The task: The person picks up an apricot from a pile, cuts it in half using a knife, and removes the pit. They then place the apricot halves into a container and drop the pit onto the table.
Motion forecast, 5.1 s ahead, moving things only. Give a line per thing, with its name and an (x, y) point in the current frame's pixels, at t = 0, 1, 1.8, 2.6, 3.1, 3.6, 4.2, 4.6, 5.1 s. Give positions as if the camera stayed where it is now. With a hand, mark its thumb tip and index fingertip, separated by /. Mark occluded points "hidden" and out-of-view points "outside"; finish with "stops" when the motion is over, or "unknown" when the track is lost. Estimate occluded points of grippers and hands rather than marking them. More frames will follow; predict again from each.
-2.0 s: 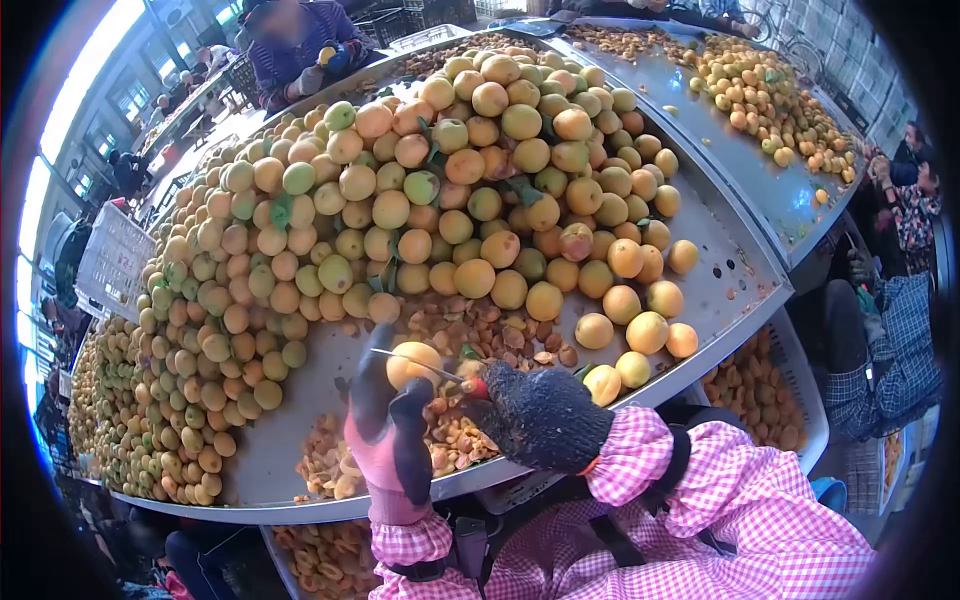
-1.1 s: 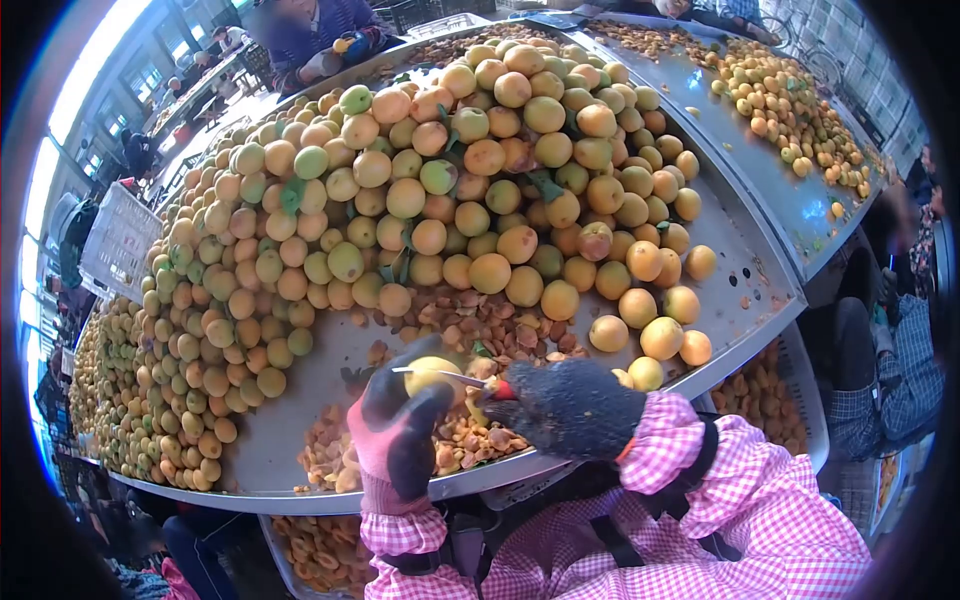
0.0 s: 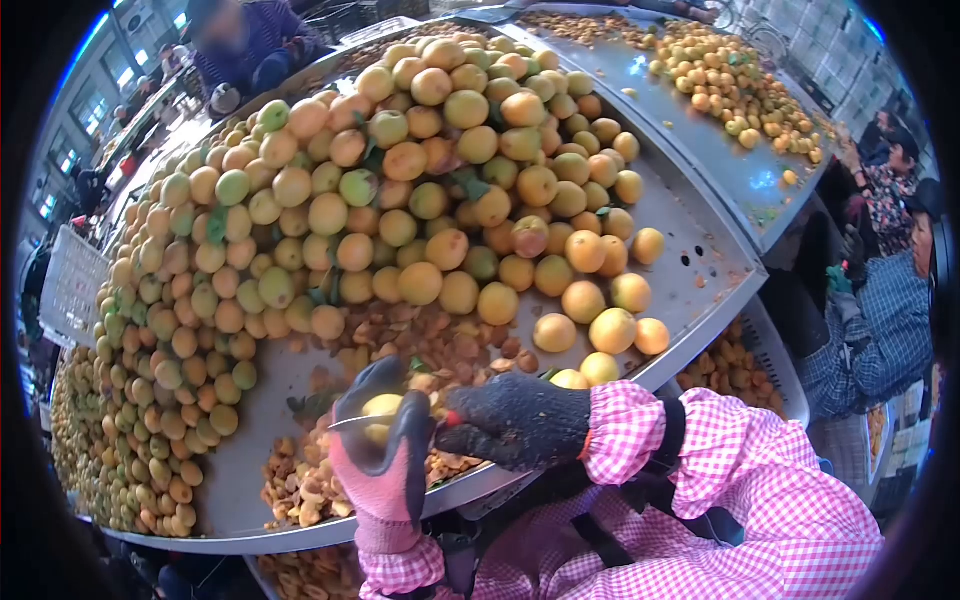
red-handled curved knife: (435, 418) (423, 399) (496, 327) (390, 376) (424, 344) (384, 440) (356, 445) stops
yellow-orange apricot: (386, 417) (390, 403) (406, 405) (393, 448) (416, 442) (322, 439) (304, 442) (309, 442) (316, 437)
left hand: (407, 403)/(384, 373) (402, 408)/(387, 358) (426, 405)/(389, 399) (235, 567)/(242, 542) (431, 435)/(387, 376) (327, 416)/(248, 397) (229, 425)/(285, 399) (230, 424)/(287, 386) (237, 432)/(306, 390)
right hand: (441, 447)/(449, 419) (447, 420)/(457, 394) (481, 371)/(475, 346) (407, 445)/(385, 415) (418, 392)/(427, 361) (411, 474)/(391, 431) (388, 502)/(350, 460) (372, 485)/(355, 453) (359, 477)/(355, 439)

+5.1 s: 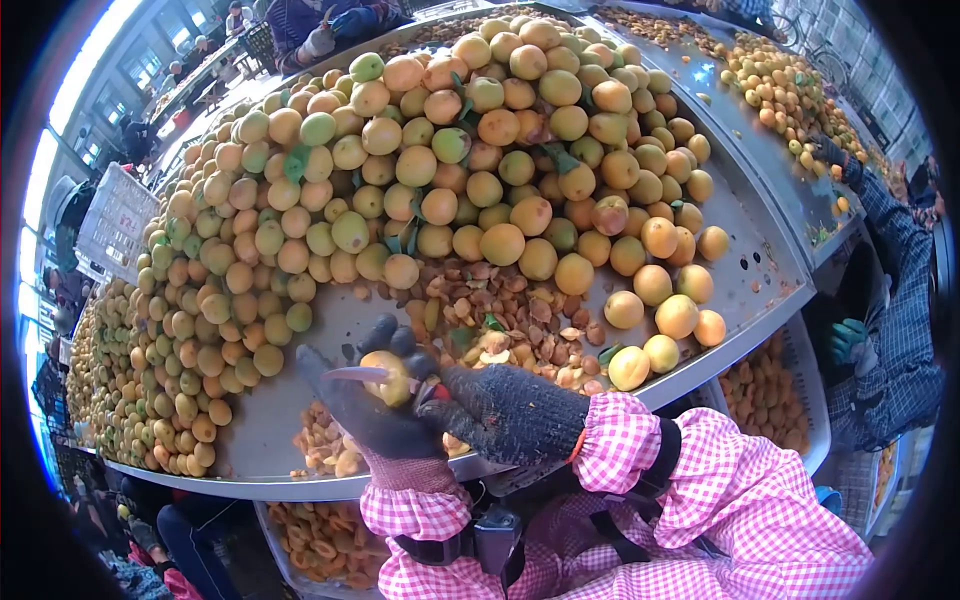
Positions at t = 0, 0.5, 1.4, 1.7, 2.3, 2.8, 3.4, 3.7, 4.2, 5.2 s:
red-handled curved knife: (423, 387) (426, 382) (614, 301) (609, 340) (638, 319) (622, 290) (601, 271) (563, 356) (593, 295) (612, 310)
yellow-orange apricot: (386, 378) (388, 374) (411, 330) (439, 337) (452, 352) (471, 357) (477, 355) (464, 355) (468, 354) (383, 379)
left hand: (298, 364)/(384, 328) (341, 360)/(336, 332) (373, 307)/(392, 265) (464, 330)/(408, 274) (465, 325)/(423, 277) (499, 342)/(474, 281) (507, 343)/(478, 287) (464, 318)/(459, 302) (491, 330)/(452, 281) (325, 332)/(390, 331)
right hand: (430, 421)/(428, 384) (440, 414)/(432, 408) (529, 331)/(560, 289) (543, 359)/(549, 314) (581, 338)/(565, 314) (574, 297)/(563, 304) (563, 305)/(541, 287) (511, 382)/(499, 335) (548, 300)/(542, 313) (563, 326)/(578, 302)

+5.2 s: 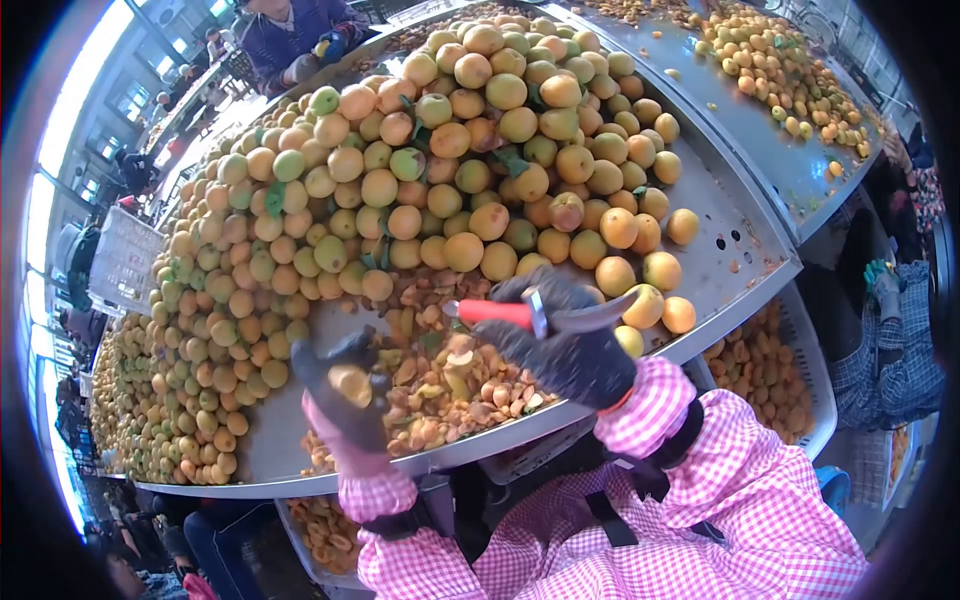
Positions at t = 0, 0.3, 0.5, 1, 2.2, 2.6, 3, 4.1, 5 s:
red-handled curved knife: (537, 315) (618, 241) (609, 238) (550, 247) outside outside outside outside outside
small yellow apricot: (377, 285) (377, 285) (373, 284) (358, 285) outside outside outside outside outside
left hand: (298, 352)/(358, 344) (310, 389)/(303, 363) (377, 296)/(352, 277) (369, 283)/(349, 270) outside outside outside outside outside
right hand: (487, 334)/(506, 309) (569, 258)/(587, 268) (581, 256)/(593, 264) (552, 288)/(559, 291) outside outside outside outside/(618, 598) outside

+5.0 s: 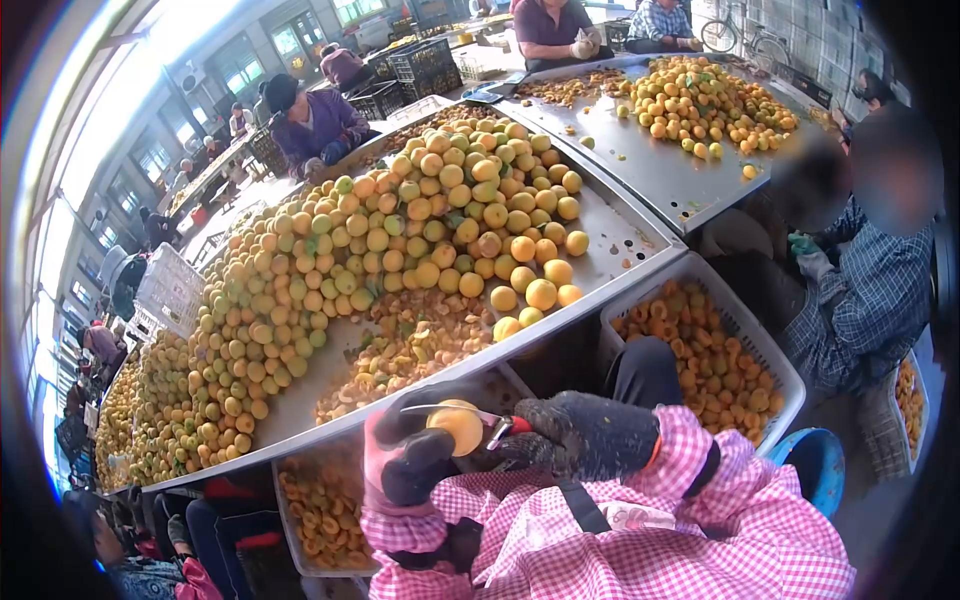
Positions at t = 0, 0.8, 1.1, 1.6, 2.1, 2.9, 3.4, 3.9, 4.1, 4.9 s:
red-handled curved knife: (499, 426) (427, 318) (409, 308) (405, 311) (410, 285) (451, 272) (471, 262) (465, 282) (466, 292) (455, 280)
small yellow apricot: (454, 427) (403, 309) (391, 303) (392, 310) (402, 304) (391, 318) (401, 320) (405, 331) stops
left hand: (439, 437)/(456, 387) (402, 293)/(415, 297) (396, 284)/(406, 296) (398, 308)/(403, 304) (411, 317)/(407, 294) (399, 308)/(376, 283) (383, 286)/(414, 294) (406, 307)/(400, 295) (401, 299)/(415, 302) (423, 322)/(403, 289)
right hand: (504, 449)/(511, 441) (431, 334)/(456, 327) (412, 318)/(426, 312) (405, 314)/(418, 313) (409, 299)/(414, 287) (420, 288)/(427, 275) (444, 272)/(446, 265) (434, 293)/(437, 293) (437, 299)/(437, 303) (428, 289)/(433, 303)

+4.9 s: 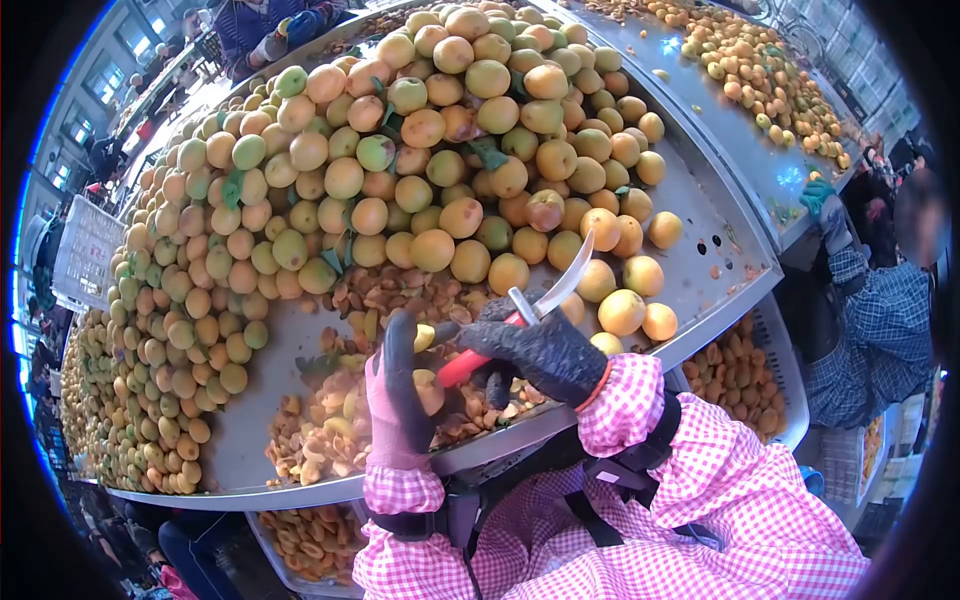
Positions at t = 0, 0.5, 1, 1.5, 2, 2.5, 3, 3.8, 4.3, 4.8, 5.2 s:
red-handled curved knife: (522, 316) (528, 322) (451, 453) (602, 289) (759, 232) (706, 212) (480, 363) (356, 423) (369, 405) (369, 405) (365, 396)
small yellow apricot: (425, 391) (413, 384) (378, 347) (373, 399) hidden hidden hidden hidden hidden hidden hidden
large yellow-orange apricot: (432, 250) (432, 250) (432, 250) (432, 250) (432, 250) (432, 247) (457, 375) (324, 426) (338, 399) (341, 399) (336, 405)
left hand: (440, 367)/(404, 311) (399, 344)/(403, 311) (348, 332)/(390, 325) (386, 370)/(362, 337) (245, 497)/(203, 496) (432, 274)/(403, 226) (456, 364)/(462, 329) (271, 389)/(328, 373) (290, 365)/(341, 344) (286, 376)/(314, 355) (298, 376)/(304, 345)
right hand: (469, 338)/(469, 351) (473, 346)/(452, 343) (437, 449)/(409, 416) (532, 290)/(552, 280) (737, 201)/(710, 232) (672, 212)/(661, 220) (493, 406)/(495, 373) (356, 457)/(381, 428) (361, 442)/(398, 418) (363, 432)/(405, 413) (401, 457)/(360, 418)

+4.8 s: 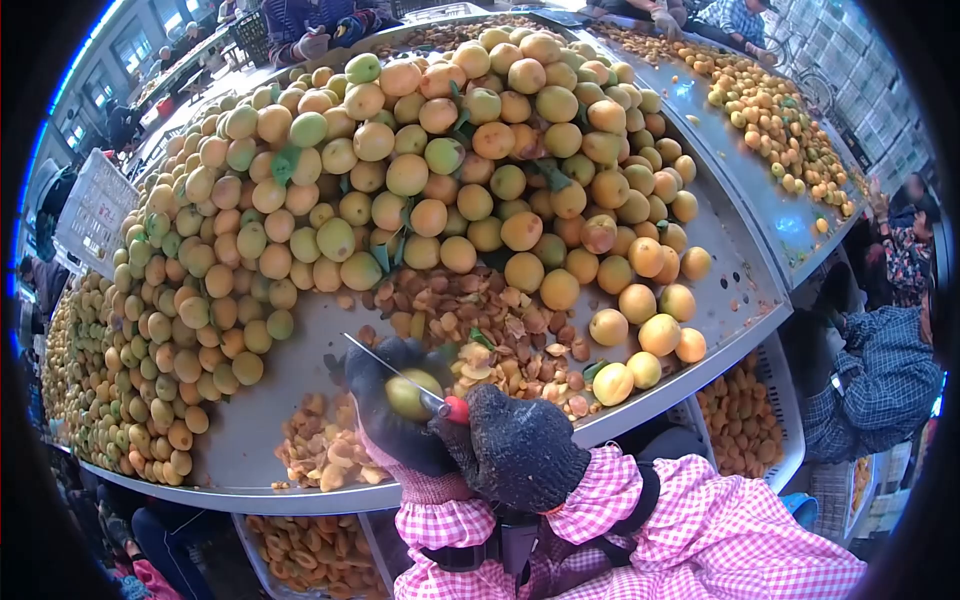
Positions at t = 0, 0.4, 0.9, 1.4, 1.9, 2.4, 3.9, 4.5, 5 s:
red-handled curved knife: (439, 403) (436, 394) (471, 398) (507, 371) (551, 367) (520, 388) (534, 322) (679, 363) (634, 429)
large yellow-orange apricot: (414, 394) (407, 402) (438, 377) (473, 351) (503, 347) (490, 367) (529, 368) (494, 384) (473, 388)
left hand: (350, 366)/(381, 346) (368, 366)/(366, 336) (395, 341)/(388, 310) (407, 352)/(467, 301) (487, 360)/(477, 313) (502, 343)/(488, 324) (538, 360)/(504, 319) (514, 364)/(450, 307) (435, 344)/(435, 321)
right hand: (433, 432)/(477, 413) (468, 460)/(428, 418) (472, 442)/(490, 408) (526, 436)/(496, 391) (553, 406)/(535, 375) (533, 423)/(555, 392) (546, 362)/(547, 327) (617, 393)/(610, 361) (566, 433)/(565, 399)

